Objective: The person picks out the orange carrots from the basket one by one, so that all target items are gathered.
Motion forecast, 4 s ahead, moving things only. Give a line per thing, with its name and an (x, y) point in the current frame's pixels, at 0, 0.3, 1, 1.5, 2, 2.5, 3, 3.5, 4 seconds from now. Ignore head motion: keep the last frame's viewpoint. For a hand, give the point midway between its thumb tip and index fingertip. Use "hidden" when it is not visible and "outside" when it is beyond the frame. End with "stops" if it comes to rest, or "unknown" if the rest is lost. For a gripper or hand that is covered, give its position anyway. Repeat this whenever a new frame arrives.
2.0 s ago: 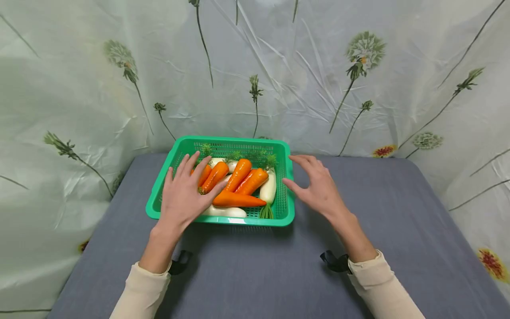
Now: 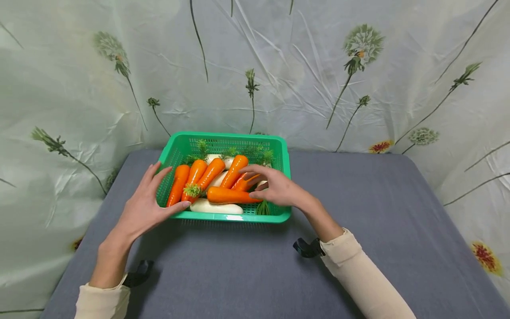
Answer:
orange carrot with green top: (230, 196) (230, 196) (231, 196) (228, 203) (235, 185) (257, 164) (277, 156) (297, 156) (319, 157)
left hand: (176, 186) (169, 187) (165, 188) stops
right hand: (242, 185) (239, 186) (237, 199) (237, 203) (237, 188) (253, 174) (273, 163) (294, 162) (317, 162)

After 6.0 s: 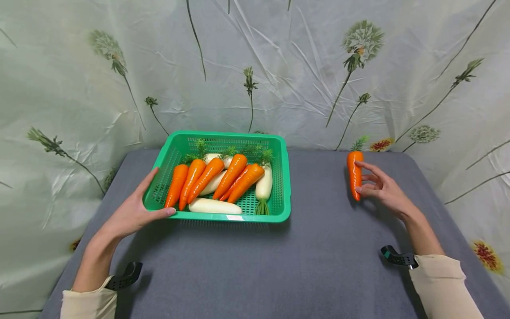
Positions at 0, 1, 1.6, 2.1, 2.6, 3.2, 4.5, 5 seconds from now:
orange carrot with green top: (355, 174) (344, 183) stops
right hand: (356, 175) (348, 184) (349, 183) (342, 176) (326, 167) (309, 165) (272, 166) (257, 168)

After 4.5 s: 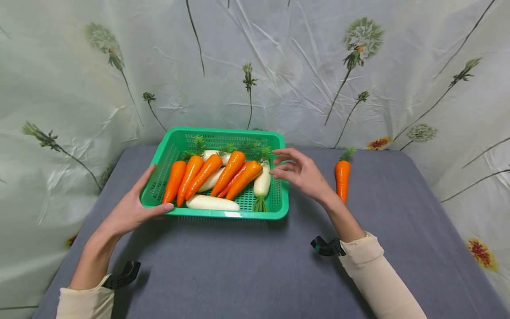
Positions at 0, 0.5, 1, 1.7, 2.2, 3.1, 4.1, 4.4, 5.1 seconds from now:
orange carrot with green top: (244, 179) (244, 179) (244, 179) (240, 179) (239, 178) (250, 165) (289, 154) (301, 155) (329, 160)
right hand: (271, 164) (256, 166) (245, 168) (239, 172) (235, 169) (244, 156) (287, 146) (300, 146) (328, 151)

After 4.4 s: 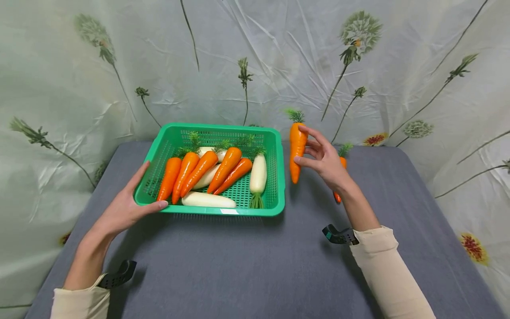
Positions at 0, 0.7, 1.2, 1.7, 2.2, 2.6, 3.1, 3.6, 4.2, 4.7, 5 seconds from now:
orange carrot with green top: (297, 152) (325, 156) (346, 161) (355, 169) (353, 177) (346, 180) (343, 180) (341, 181) (343, 181) (349, 183) (349, 183)
right hand: (296, 143) (324, 148) (345, 153) (355, 160) (354, 168) (348, 171) (345, 172) (345, 172) (349, 170) (343, 164) (334, 161)

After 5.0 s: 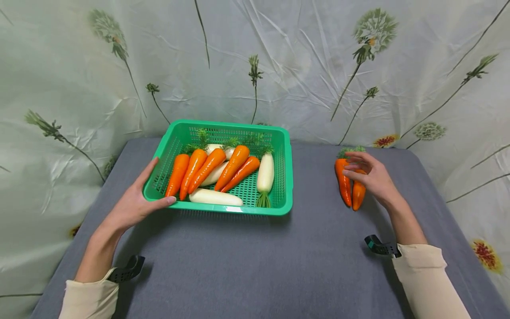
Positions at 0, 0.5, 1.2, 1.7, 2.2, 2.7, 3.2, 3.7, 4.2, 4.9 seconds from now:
right hand: (343, 162) (328, 155) (305, 153) (285, 153) (265, 154) (249, 156) (237, 157) (231, 161) (229, 163) (224, 164)

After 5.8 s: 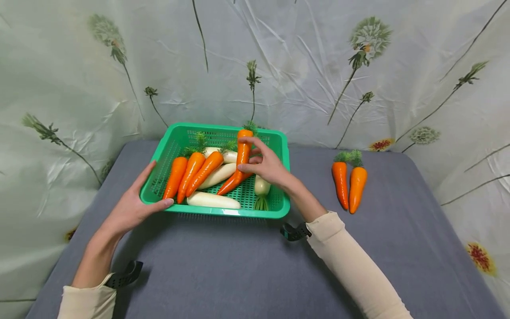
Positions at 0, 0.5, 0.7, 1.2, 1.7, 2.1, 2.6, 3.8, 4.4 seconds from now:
orange carrot with green top: (243, 154) (253, 157) (255, 161) (267, 157) (293, 149) (313, 148) (339, 153) (372, 178) (365, 185)
right hand: (235, 154) (247, 154) (249, 158) (263, 156) (290, 148) (310, 147) (336, 151) (371, 175) (363, 181)

